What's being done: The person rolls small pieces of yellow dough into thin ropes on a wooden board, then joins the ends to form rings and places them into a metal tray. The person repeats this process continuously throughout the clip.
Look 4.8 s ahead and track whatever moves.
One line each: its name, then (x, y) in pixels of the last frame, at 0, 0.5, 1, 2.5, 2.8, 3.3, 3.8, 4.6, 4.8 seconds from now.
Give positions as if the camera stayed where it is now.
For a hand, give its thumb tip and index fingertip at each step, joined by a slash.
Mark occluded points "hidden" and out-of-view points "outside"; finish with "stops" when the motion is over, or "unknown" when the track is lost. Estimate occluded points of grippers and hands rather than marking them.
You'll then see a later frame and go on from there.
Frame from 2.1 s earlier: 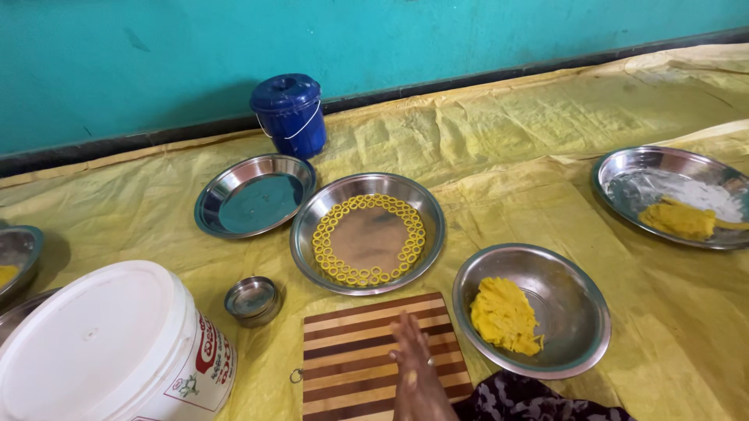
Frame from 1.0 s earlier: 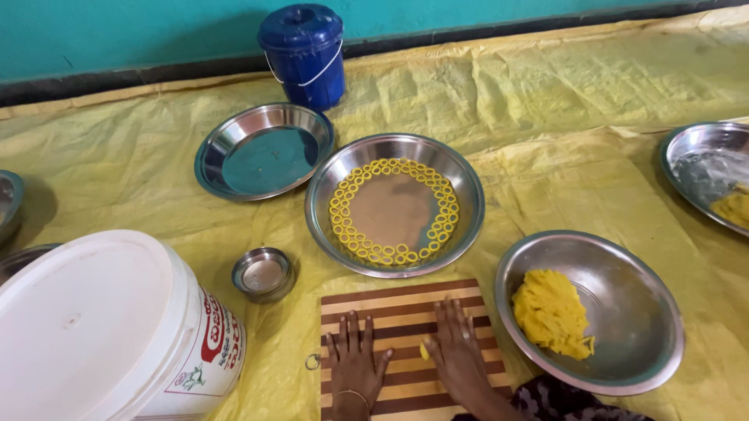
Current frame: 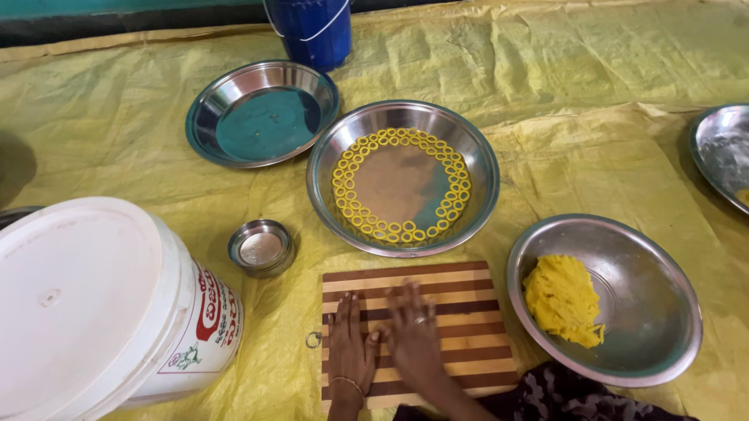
small piece of yellow dough: hidden hidden hidden (430, 331) (432, 328) (437, 324) (442, 319) hidden hidden
right hand: (383, 325)/(391, 288) (372, 337)/(372, 303) (395, 306)/(406, 274) (425, 286)/(437, 259) (373, 328)/(373, 299) (407, 293)/(423, 265) (437, 271)/(455, 244) (411, 284)/(429, 256) (371, 322)/(379, 288)

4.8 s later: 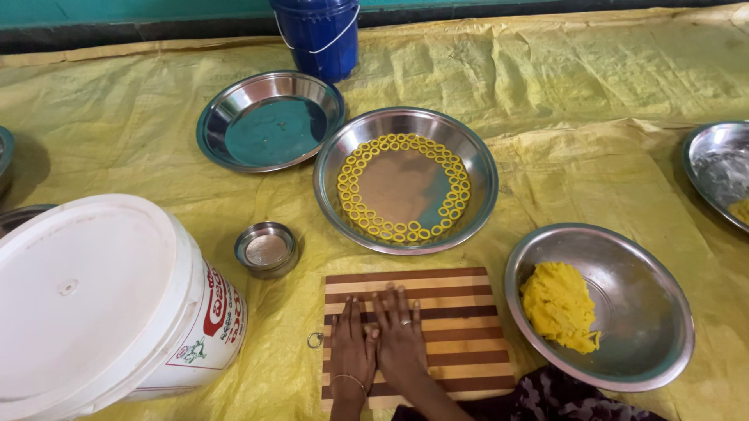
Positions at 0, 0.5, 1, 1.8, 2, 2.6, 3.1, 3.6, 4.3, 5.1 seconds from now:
small piece of yellow dough: hidden hidden (444, 320) (426, 305) (423, 305) (414, 307) (440, 318) (395, 312) (388, 307) (398, 301)
right hand: (371, 327)/(379, 293) (402, 312)/(394, 299) (446, 278)/(462, 254) (429, 289)/(444, 260) (377, 332)/(384, 299) (416, 296)/(434, 268) (447, 272)/(467, 250) (394, 302)/(411, 271) (393, 305)/(411, 277) (407, 291)/(426, 266)

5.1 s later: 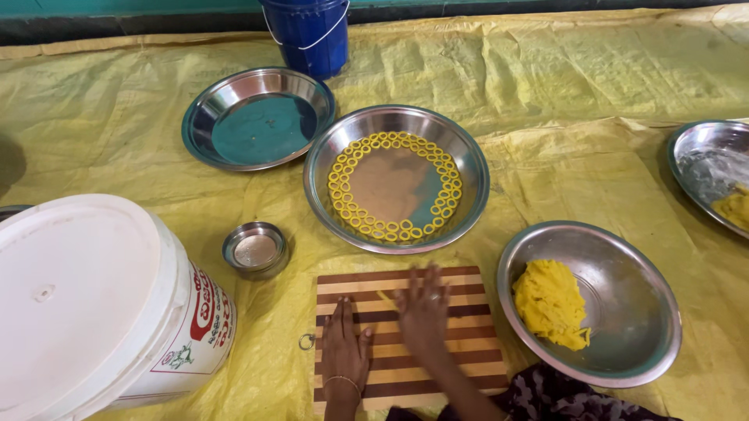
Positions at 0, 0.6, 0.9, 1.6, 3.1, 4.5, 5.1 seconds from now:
small piece of yellow dough: (390, 301) (419, 315) (434, 323) (434, 324) hidden hidden (393, 321)
right hand: (399, 290)/(417, 265) (401, 287)/(396, 271) (447, 309)/(441, 303) (424, 286)/(439, 258) (370, 333)/(373, 301) (380, 300)/(390, 268) (397, 323)/(409, 291)

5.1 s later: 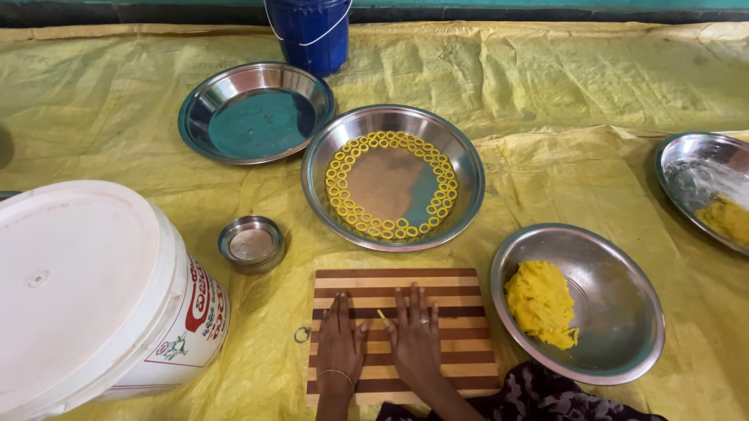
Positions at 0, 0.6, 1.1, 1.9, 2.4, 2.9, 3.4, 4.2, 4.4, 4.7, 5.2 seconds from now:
small piece of yellow dough: (385, 319) (398, 307) (404, 307) (410, 297) (388, 316) (412, 294) (400, 295) (418, 303) (428, 299) (444, 303) (442, 306)
left hand: (364, 321)/(343, 294) (365, 322)/(343, 297) (366, 323)/(344, 296) (369, 324)/(345, 297) (370, 321)/(346, 295) (371, 321)/(348, 295) (370, 321)/(347, 295) (384, 268)/(383, 276) (413, 287)/(430, 299) (422, 320)/(429, 328) (424, 323)/(423, 322)
right hand: (389, 321)/(402, 289) (408, 278)/(428, 256) (409, 262)/(432, 243) (415, 259)/(420, 244) (399, 314)/(411, 284) (428, 256)/(452, 240) (408, 272)/(427, 248) (414, 293)/(412, 289) (439, 297)/(435, 297) (456, 301)/(451, 302) (452, 301)/(441, 301)

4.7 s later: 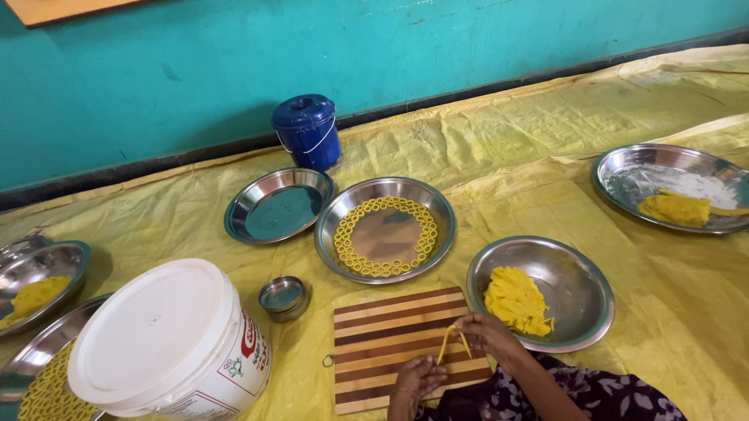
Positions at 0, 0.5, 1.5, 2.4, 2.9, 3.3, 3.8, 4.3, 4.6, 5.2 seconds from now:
small piece of yellow dough: (452, 329) (450, 332) (449, 341) (447, 340) (424, 331) (438, 339) (440, 339) (436, 344) stops
left hand: (436, 347)/(444, 355) (438, 349)/(438, 350) (443, 343)/(442, 337) (442, 344)/(442, 341) (420, 331)/(421, 330) (433, 340)/(436, 337) (432, 336)/(437, 337) (436, 343)/(433, 345) (436, 352)/(433, 343) (431, 348)/(435, 346)
right hand: (460, 324)/(458, 327) (457, 325)/(449, 327) (453, 337)/(450, 336) (457, 326)/(452, 330) (510, 306)/(508, 292) (449, 332)/(440, 331) (446, 335)/(440, 329) (441, 344)/(438, 335) stops

